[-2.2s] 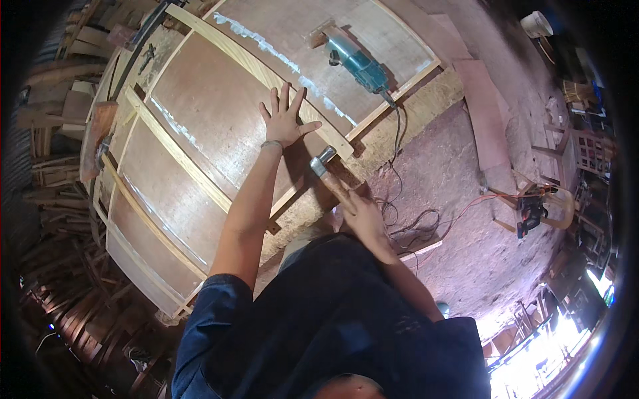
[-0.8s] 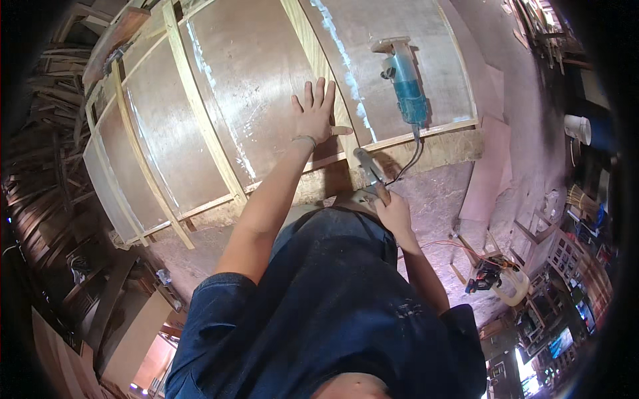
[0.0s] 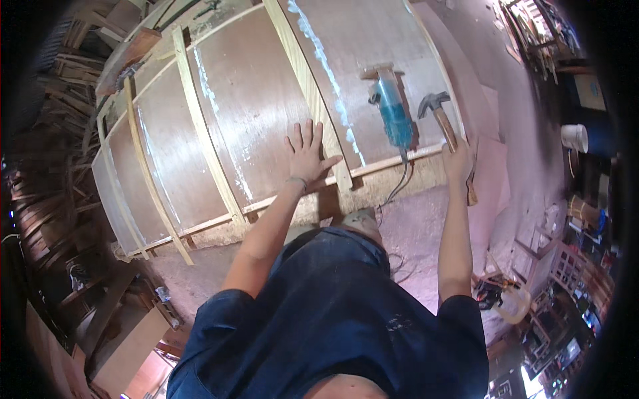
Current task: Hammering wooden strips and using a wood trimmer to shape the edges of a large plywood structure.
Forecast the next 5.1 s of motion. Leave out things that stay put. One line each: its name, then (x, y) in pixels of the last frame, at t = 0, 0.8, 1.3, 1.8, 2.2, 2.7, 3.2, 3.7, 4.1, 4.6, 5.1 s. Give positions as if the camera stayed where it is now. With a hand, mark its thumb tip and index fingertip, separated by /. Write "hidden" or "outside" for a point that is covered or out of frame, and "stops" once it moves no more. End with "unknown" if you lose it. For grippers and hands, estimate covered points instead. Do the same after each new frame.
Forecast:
teal corded wood trimmer: (391, 106) (410, 196) (448, 182) (413, 153) (381, 148) (376, 144) (381, 134) (387, 145) (393, 132) (380, 156) (377, 143)
left hand: (340, 158)/(318, 123) (397, 203)/(434, 152) (438, 210)/(445, 151) (403, 164)/(410, 130) (369, 154)/(378, 125) (263, 177)/(238, 159) (263, 170)/(235, 154) (256, 166)/(228, 151) unknown
right hand: (444, 142)/(455, 134) (411, 203)/(413, 181) (405, 206)/(422, 180) (381, 160)/(392, 137) (358, 160)/(369, 132) (356, 161)/(370, 135) (364, 147)/(370, 135) (367, 139)/(366, 146) (374, 138)/(371, 128) (362, 160)/(369, 142) (359, 148)/(369, 133)

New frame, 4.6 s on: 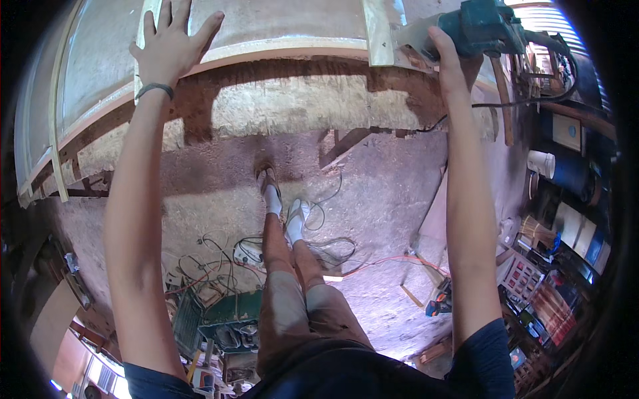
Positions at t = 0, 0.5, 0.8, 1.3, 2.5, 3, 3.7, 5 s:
teal corded wood trimmer: (461, 33) (459, 18) (457, 7) outside outside hidden hidden hidden
left hand: (217, 23)/outside (221, 26)/outside (219, 25)/outside (221, 28)/(188, 4) (220, 44)/(191, 13) (220, 56)/(189, 26) (223, 64)/(189, 32) (220, 58)/(187, 27)
right hand: (433, 27)/(433, 20) (428, 13)/(436, 11) (423, 4)/(432, 2) outside outside unknown

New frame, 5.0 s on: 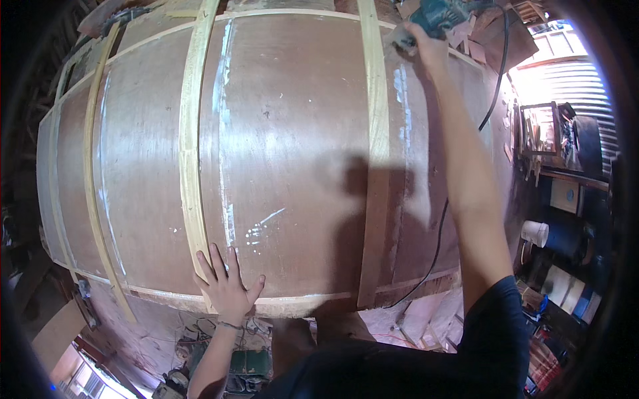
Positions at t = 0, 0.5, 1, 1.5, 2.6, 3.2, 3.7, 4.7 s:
teal corded wood trimmer: (431, 20) (436, 211) (427, 263) (441, 85) (430, 194) outside outside outside
left hand: (258, 274)/(227, 246) (256, 266)/(228, 238) (254, 265)/(226, 239) (257, 272)/(228, 244) (253, 263)/(224, 235) outside outside outside
right hand: (403, 25)/(408, 27) (403, 211)/(420, 191) (393, 258)/(419, 238) (408, 90)/(420, 82) (399, 198)/(419, 177) (376, 367)/(403, 356) outside/(383, 392) (326, 393)/(316, 381)

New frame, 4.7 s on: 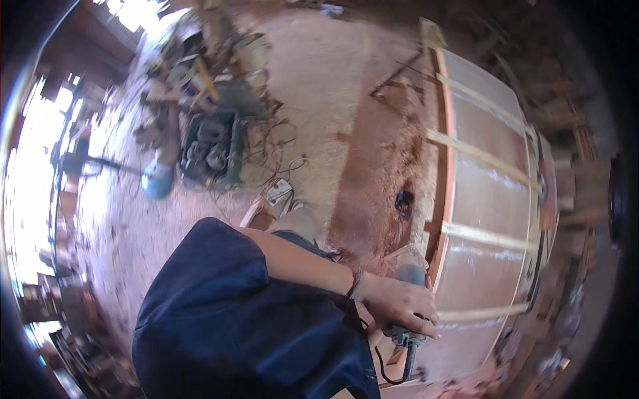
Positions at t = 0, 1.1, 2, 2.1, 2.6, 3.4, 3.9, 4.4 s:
teal corded wood trimmer: (409, 299) (240, 232) (257, 292) (261, 297) (301, 317) (284, 310) (255, 292) (244, 284)
left hand: (398, 335)/(437, 334) (242, 246)/(240, 226) (252, 278)/(260, 282) (256, 281)/(264, 285) (304, 305)/(310, 310) (282, 300)/(288, 304) (254, 279)/(256, 283) (247, 272)/(251, 270)
right hand: (401, 301)/(423, 294) (360, 222)/(366, 218) (313, 190)/(317, 190) (299, 192)/(303, 192) (282, 213)/(279, 210) (295, 236)/(290, 234) (319, 212)/(320, 211) (362, 259)/(362, 260)

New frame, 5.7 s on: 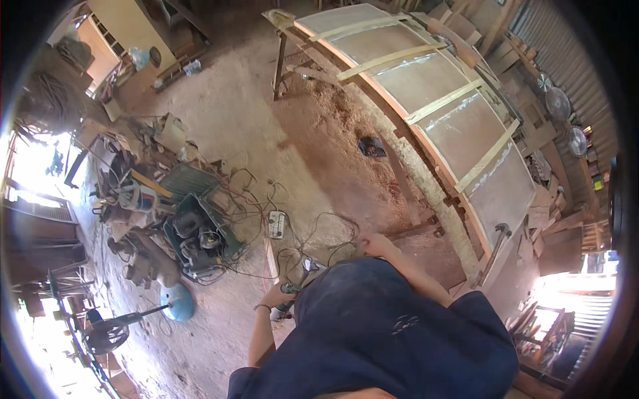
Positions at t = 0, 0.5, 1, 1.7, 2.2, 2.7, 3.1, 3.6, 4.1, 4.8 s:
teal corded wood trimmer: (284, 300) (300, 254) (350, 209) (338, 236) (296, 215) (283, 233) (305, 267) (243, 224) (350, 236) (285, 220)
left hand: (295, 296)/(289, 283) (312, 261)/(298, 239) (304, 181)/(329, 175) (348, 251)/(343, 224) (260, 206)/(267, 193) (273, 209)/(288, 210) (304, 281)/(310, 257) (209, 228)/(224, 209) (362, 241)/(347, 226) (234, 226)/(251, 203)
right hand: (361, 247)/(360, 239) (341, 267)/(343, 263) (363, 238)/(366, 238) (355, 218)/(355, 206) (323, 272)/(326, 271) (363, 239)/(371, 236) (304, 232)/(314, 225) (321, 273)/(324, 270) (404, 226)/(413, 213) (340, 260)/(344, 256)

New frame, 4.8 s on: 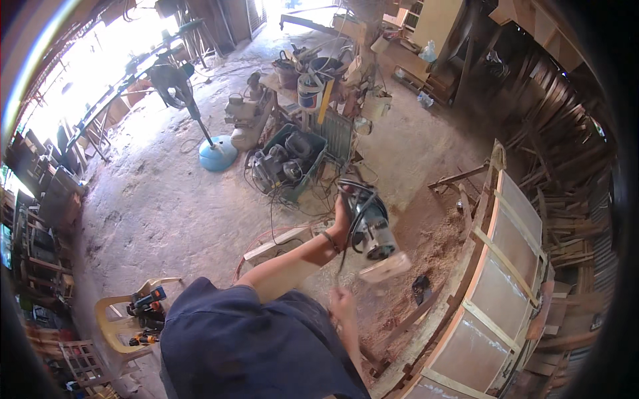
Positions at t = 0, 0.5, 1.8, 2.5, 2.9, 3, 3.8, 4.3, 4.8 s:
teal corded wood trimmer: (369, 225) (328, 247) (271, 194) (286, 163) (286, 163) (286, 163) (286, 163) (286, 163) hidden
left hand: (348, 184)/(372, 193) (329, 250)/(332, 236) (277, 183)/(262, 190) (290, 165)/(288, 163) (253, 260)/(253, 268) (253, 281)/(256, 290) (252, 229)/(252, 230) (337, 253)/(334, 251) (380, 262)/(374, 256)
right hand: (336, 290)/(338, 293) (350, 229)/(371, 233) (275, 193)/(283, 189) (291, 186)/(288, 180) (301, 216)/(300, 213) (311, 225)/(311, 223) (312, 345)/(312, 347) outside outside

